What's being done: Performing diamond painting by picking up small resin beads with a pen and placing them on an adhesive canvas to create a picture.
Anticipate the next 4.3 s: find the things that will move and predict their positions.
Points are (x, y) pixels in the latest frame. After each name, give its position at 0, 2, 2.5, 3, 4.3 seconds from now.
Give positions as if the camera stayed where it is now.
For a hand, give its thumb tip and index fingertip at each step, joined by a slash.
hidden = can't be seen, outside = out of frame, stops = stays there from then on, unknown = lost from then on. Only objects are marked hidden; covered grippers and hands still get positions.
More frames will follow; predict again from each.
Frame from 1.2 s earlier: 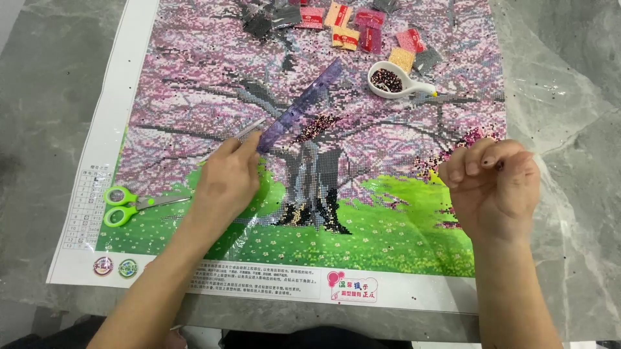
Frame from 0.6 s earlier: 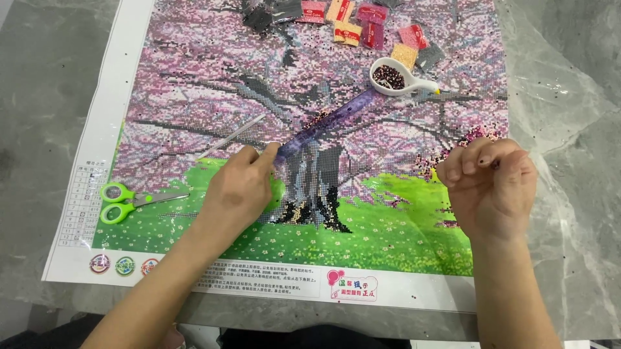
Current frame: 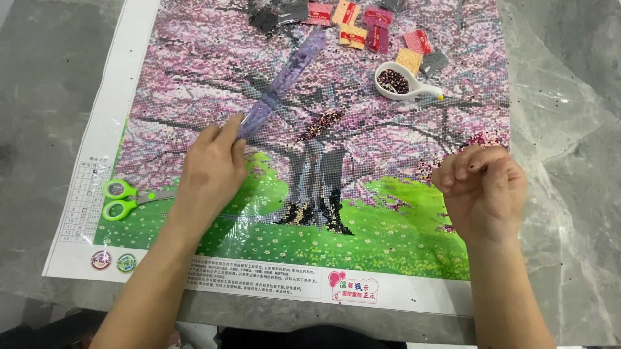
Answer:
purple-blue translucent ruler: (264, 107) (275, 121) stops
right hand: (500, 164)/(475, 172) (423, 173)/(423, 164) (421, 173)/(421, 164) (426, 172)/(427, 163) (412, 179)/(415, 169)

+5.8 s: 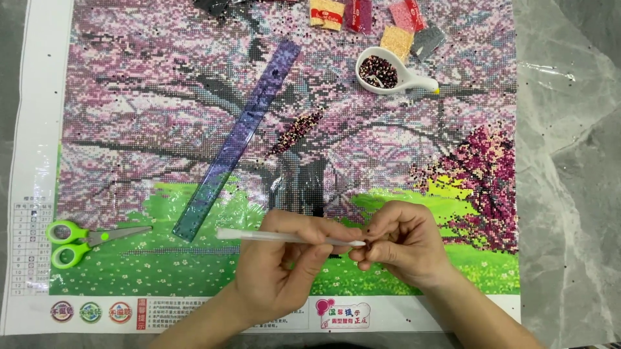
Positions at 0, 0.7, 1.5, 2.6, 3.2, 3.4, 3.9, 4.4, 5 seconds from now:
white translucent applicator pen: (290, 238) (291, 229) (296, 220) (284, 301) (287, 295) (287, 295) (281, 274) (276, 268) (281, 276)
left hand: (324, 250)/(322, 238) (313, 249)/(309, 237) (319, 245)/(320, 232) (328, 289)/(306, 289) (324, 280)/(311, 285) (325, 278)/(312, 286) (320, 268)/(301, 266) (316, 269)/(297, 259) (325, 265)/(321, 276)
right hand: (371, 253)/(372, 237) (373, 283)/(369, 271) (365, 279)/(363, 272) (375, 259)/(372, 252) (373, 260)/(369, 244) (373, 260)/(368, 245) (371, 263)/(367, 248) (376, 262)/(371, 248) (367, 260)/(371, 237)

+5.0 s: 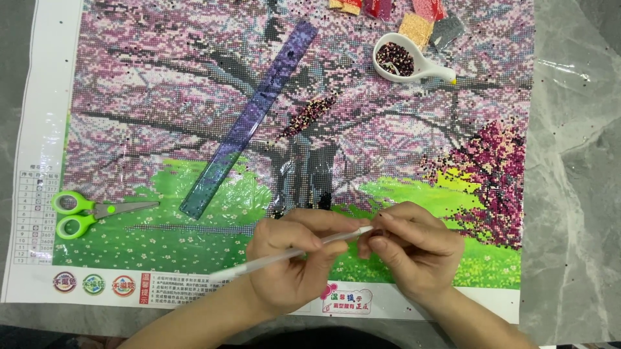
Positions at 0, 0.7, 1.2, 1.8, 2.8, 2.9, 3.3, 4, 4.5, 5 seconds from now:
white translucent applicator pen: (291, 253) (281, 231) (285, 239) (283, 238) (281, 229) (283, 227) (282, 233) (295, 228) (291, 235) (292, 228)
left hand: (337, 243)/(331, 254) (324, 237)/(303, 223) (328, 240)/(305, 227) (326, 238)/(302, 226) (324, 235)/(301, 221) (326, 237)/(302, 222) (322, 242)/(299, 228) (331, 240)/(308, 225) (330, 247)/(307, 232) (330, 238)/(310, 224)
right hand: (376, 244)/(381, 220) (371, 250)/(374, 226) (371, 251)/(377, 221) (371, 254)/(377, 222) (368, 266)/(373, 233) (369, 268)/(373, 237) (371, 276)/(374, 244) (366, 274)/(379, 255) (367, 270)/(377, 255) (362, 260)/(373, 248)

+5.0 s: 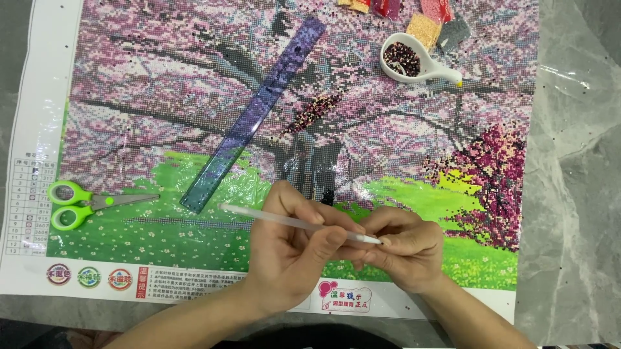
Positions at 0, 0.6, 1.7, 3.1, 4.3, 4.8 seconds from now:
white translucent applicator pen: (301, 224) (306, 215) (290, 241) (295, 236) (251, 170) (291, 192)
left hand: (339, 235)/(318, 220) (340, 227)/(324, 217) (336, 243)/(317, 234) (345, 250)/(336, 238) (303, 191)/(292, 179) (317, 203)/(312, 197)
right hand: (367, 258)/(381, 245) (368, 258)/(381, 249) (384, 239)/(377, 230) (378, 249)/(371, 243) (395, 227)/(403, 208) (342, 220)/(333, 213)

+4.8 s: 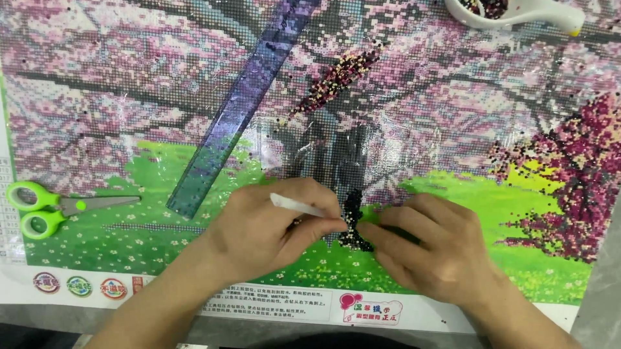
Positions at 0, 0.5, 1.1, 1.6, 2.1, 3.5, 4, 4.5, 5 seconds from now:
white translucent applicator pen: (306, 209) (328, 185) (328, 186) (306, 168) (304, 166) (310, 168) (308, 166) (277, 178) (273, 218)
left hand: (342, 226)/(335, 216) (348, 217)/(345, 198) (347, 217)/(344, 201) (342, 199)/(331, 189) (338, 195)/(327, 185) (340, 201)/(331, 188) (340, 198)/(330, 189) (322, 211)/(317, 196) (308, 248)/(309, 230)
right hand: (374, 241)/(362, 228) (367, 240)/(354, 225) (366, 242)/(354, 226) (357, 234)/(347, 227) (361, 234)/(344, 226) (365, 228)/(347, 220) (365, 220)/(337, 219) (380, 239)/(356, 245) (417, 264)/(409, 237)

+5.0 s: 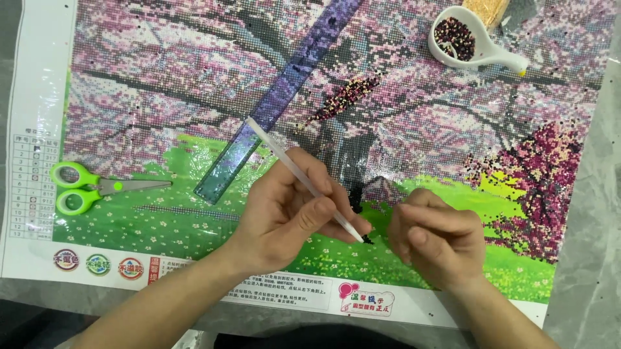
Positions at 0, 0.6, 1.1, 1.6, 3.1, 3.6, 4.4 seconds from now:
white translucent applicator pen: (305, 180) (281, 159) (284, 155) (287, 156) (334, 234) (287, 167) (291, 165)
left hand: (331, 203)/(331, 192) (317, 180)/(312, 171) (321, 175)/(316, 168) (324, 176)/(320, 171) (371, 267)/(367, 257) (323, 191)/(316, 185) (323, 186)/(319, 182)
right hand: (409, 236)/(403, 211) (381, 245)/(382, 235) (380, 217)/(344, 206) (386, 221)/(336, 200) (393, 287)/(396, 263) (436, 249)/(428, 242) (425, 242)/(449, 245)

